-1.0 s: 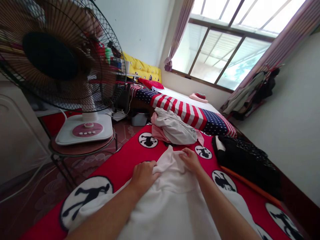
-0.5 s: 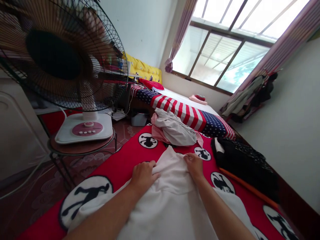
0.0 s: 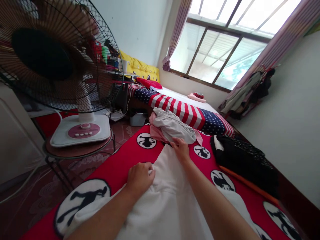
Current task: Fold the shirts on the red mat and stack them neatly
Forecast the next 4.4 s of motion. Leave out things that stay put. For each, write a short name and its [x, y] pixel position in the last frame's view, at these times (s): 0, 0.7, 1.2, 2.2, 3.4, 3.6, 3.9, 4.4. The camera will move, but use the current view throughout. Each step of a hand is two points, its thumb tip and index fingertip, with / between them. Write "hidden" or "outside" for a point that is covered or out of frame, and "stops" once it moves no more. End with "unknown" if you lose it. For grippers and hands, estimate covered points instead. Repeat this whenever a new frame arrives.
white short-sleeved shirt: [165, 203] [165, 236] outside outside outside outside outside outside
left hand: [153, 169]/[150, 171] [142, 176]/[138, 172] [155, 232]/[159, 197] outside/[184, 222] outside/[180, 207] [184, 229]/[181, 201] [133, 181]/[149, 172] [124, 213]/[125, 179]
right hand: [172, 141]/[172, 139] [164, 174]/[167, 161] unknown

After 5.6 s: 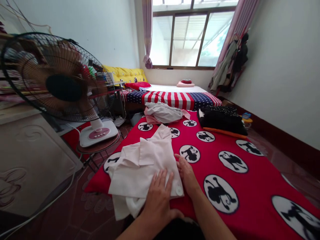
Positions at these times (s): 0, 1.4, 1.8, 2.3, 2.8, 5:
white short-sleeved shirt: [147, 167] [183, 144] [181, 148] [179, 148] [176, 150] [176, 153]
left hand: [184, 218]/[174, 174] [157, 126]/[156, 124] [160, 148]/[162, 145] [158, 147]/[161, 145] [157, 147]/[161, 145] [169, 146]/[162, 141]
right hand: [180, 157]/[174, 155] [219, 137]/[222, 133] [211, 158]/[211, 156] [205, 157]/[205, 156] [195, 151]/[189, 146] [198, 131]/[194, 126]

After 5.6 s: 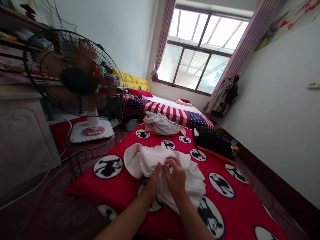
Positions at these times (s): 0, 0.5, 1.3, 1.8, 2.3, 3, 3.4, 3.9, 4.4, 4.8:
white short-sleeved shirt: [165, 168] [176, 171] [193, 155] [177, 170] [171, 177] [170, 170] [171, 174] [175, 178] [171, 185] [168, 176]
left hand: [158, 161]/[165, 159] [146, 147]/[147, 147] unknown
right hand: [166, 166]/[165, 163] [217, 151]/[219, 152] [284, 112]/[281, 113] [206, 153]/[207, 151] [222, 186]/[220, 180] [210, 200]/[210, 203] [213, 205]/[210, 206] [235, 235]/[233, 239] [230, 198]/[233, 201] [240, 212]/[238, 210]

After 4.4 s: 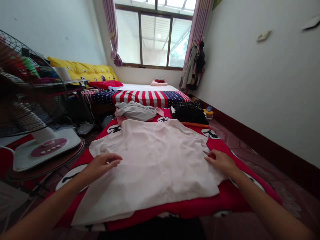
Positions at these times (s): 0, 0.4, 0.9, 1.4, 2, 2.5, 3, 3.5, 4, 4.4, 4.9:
white short-sleeved shirt: [158, 167] [152, 160] [149, 157] [143, 160] [149, 156] [149, 156] [151, 155] [156, 165] [161, 156] [153, 155] [150, 154]
left hand: [123, 161]/[123, 162] [153, 168]/[158, 166] [160, 174]/[165, 168] [187, 199]/[190, 176] [175, 159]/[172, 168] [162, 195]/[164, 182] [156, 173]/[152, 178] [155, 164]/[157, 154] [159, 140]/[161, 139] [159, 140]/[162, 139] [160, 142]/[162, 136]
right hand: [207, 156]/[210, 157] [215, 164]/[213, 163] [223, 163]/[225, 166] [218, 150]/[216, 150] [216, 161]/[218, 159] [183, 194]/[181, 196] [164, 185]/[164, 172] [179, 166]/[177, 166] [172, 130]/[172, 129] [163, 130]/[164, 123] [167, 120]/[168, 120]

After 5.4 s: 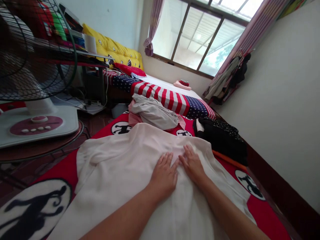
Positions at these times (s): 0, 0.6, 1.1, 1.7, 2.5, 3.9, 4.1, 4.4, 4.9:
white short-sleeved shirt: [153, 183] [158, 206] [160, 208] [166, 209] [160, 208] outside outside outside outside
left hand: [179, 173]/[180, 159] [158, 155]/[152, 141] [145, 165]/[146, 150] [155, 196]/[157, 173] [95, 156]/[105, 147] [138, 110]/[133, 113] [183, 120]/[178, 121] [201, 141]/[198, 143] [199, 176]/[199, 166]
right hand: [181, 156]/[183, 147] [198, 167]/[202, 157] [217, 195]/[217, 181] [196, 199]/[194, 182] [195, 185]/[199, 174] outside outside outside outside

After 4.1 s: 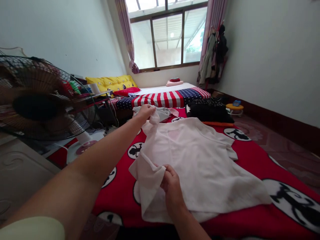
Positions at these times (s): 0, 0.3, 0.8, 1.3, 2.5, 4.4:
white short-sleeved shirt: [193, 167] [196, 163] [196, 166] [189, 163] [186, 153] [174, 150]
left hand: [157, 108]/[155, 110] [178, 116]/[176, 118] [180, 135]/[179, 131] [165, 151]/[164, 143] [171, 144]/[165, 136] [169, 136]/[161, 129]
right hand: [160, 171]/[159, 172] [178, 177]/[178, 180] [181, 177]/[180, 182] [183, 188]/[181, 183] [190, 128]/[189, 127] [168, 117]/[169, 119]

